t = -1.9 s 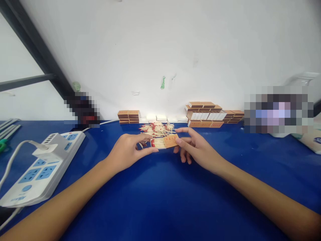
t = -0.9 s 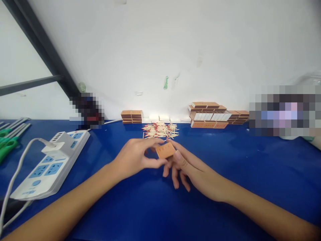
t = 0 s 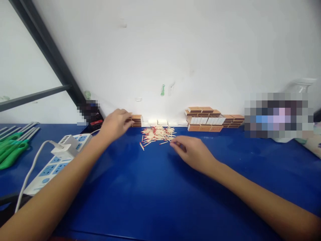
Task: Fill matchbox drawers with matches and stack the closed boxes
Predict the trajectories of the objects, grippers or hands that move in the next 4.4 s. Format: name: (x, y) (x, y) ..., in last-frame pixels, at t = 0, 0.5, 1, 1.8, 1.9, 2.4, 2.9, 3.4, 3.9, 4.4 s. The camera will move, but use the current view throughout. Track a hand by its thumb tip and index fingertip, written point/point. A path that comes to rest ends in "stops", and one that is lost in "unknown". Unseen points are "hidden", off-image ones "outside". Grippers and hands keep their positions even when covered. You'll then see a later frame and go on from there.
white matchbox drawer: (162, 121) (162, 119) (160, 157) (160, 157) (160, 155) (159, 156) (160, 157) (160, 157) (159, 157) (161, 160)
small bunch of red-tipped matches: hidden hidden hidden (172, 139) (172, 140) (160, 156) (160, 158) (160, 158) (160, 159) (162, 163)
left hand: (136, 123)/(135, 121) (149, 148)/(147, 149) (159, 164)/(158, 155) (158, 163)/(159, 155) (157, 163)/(158, 155) (157, 163)/(157, 155) (156, 163)/(157, 156) (158, 163)/(157, 156) (158, 164)/(157, 156) (158, 169)/(157, 161)
right hand: (173, 144)/(171, 145) (166, 120)/(166, 122) (167, 144)/(169, 144) (177, 145)/(178, 145) (175, 146)/(177, 147) (164, 158)/(165, 157) (167, 155)/(165, 158) (163, 156)/(165, 161) (161, 158)/(164, 160) (161, 159)/(163, 162)

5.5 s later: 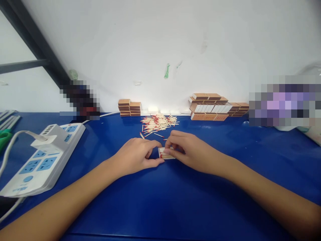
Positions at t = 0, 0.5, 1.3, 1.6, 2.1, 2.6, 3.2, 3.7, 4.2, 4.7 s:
few red-tipped matches: hidden (168, 140) (162, 136) (171, 134) (164, 146) hidden hidden hidden hidden hidden
right hand: (167, 150)/(170, 152) (170, 139)/(172, 140) (162, 134)/(165, 137) (173, 134)/(165, 132) (164, 144)/(164, 146) (165, 125)/(164, 121) (164, 123)/(164, 119) (168, 120)/(169, 121) (161, 124)/(161, 123) (163, 123)/(164, 119)

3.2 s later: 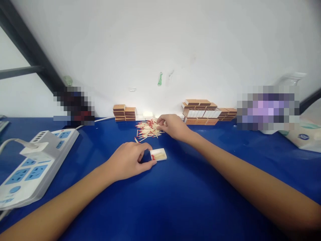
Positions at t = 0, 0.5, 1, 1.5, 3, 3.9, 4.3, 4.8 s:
bunch of red-tipped matches: hidden hidden hidden (159, 126) (160, 124) (165, 150) (163, 156) (162, 158)
right hand: (158, 128)/(158, 125) (162, 125)/(163, 126) (155, 130)/(155, 129) (157, 129)/(158, 125) (163, 125)/(161, 128) (169, 153)/(169, 156) (169, 156)/(166, 156) (167, 154)/(164, 157)

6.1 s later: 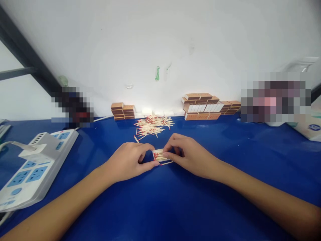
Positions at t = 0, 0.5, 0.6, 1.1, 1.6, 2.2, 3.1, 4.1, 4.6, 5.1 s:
red-tipped match: (167, 163) (167, 163) (167, 163) (167, 163) (167, 163) (167, 163) (170, 136) hidden hidden hidden
pinch of red-tipped matches: hidden hidden hidden hidden hidden hidden hidden (164, 136) (157, 148) (158, 150)
left hand: (158, 163)/(155, 154) (159, 164)/(157, 156) (159, 164)/(157, 156) (158, 164)/(157, 154) (161, 166)/(159, 155) (156, 158)/(153, 149) (157, 163)/(155, 153) (156, 162)/(154, 152) (155, 157)/(151, 151) (155, 158)/(152, 151)
right hand: (165, 153)/(165, 155) (164, 156)/(166, 157) (166, 153)/(167, 154) (166, 150)/(168, 152) (162, 163)/(163, 166) (168, 154)/(169, 154) (168, 136)/(170, 138) (168, 134)/(169, 136) (160, 149)/(161, 152) (160, 148)/(160, 149)

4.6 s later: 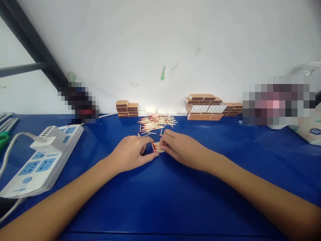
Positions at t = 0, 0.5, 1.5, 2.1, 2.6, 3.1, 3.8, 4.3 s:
red-tipped match: hidden hidden hidden (167, 135) (167, 135) (167, 135) (167, 138) (161, 146)
right hand: (163, 146)/(164, 149) (163, 145)/(163, 146) (162, 147)/(162, 151) (160, 154)/(162, 158) (166, 142)/(164, 145) (171, 134)/(173, 137) (168, 135)/(171, 138) (162, 144)/(165, 146)

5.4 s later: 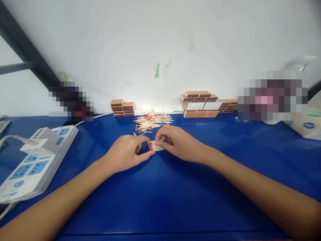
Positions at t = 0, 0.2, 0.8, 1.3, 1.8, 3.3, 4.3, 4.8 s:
right hand: (156, 144)/(158, 146) (154, 148)/(155, 151) (154, 151)/(154, 151) (153, 152)/(154, 152) (162, 130)/(165, 133) (158, 144)/(158, 146) (170, 122)/(174, 126) (164, 127)/(167, 129)

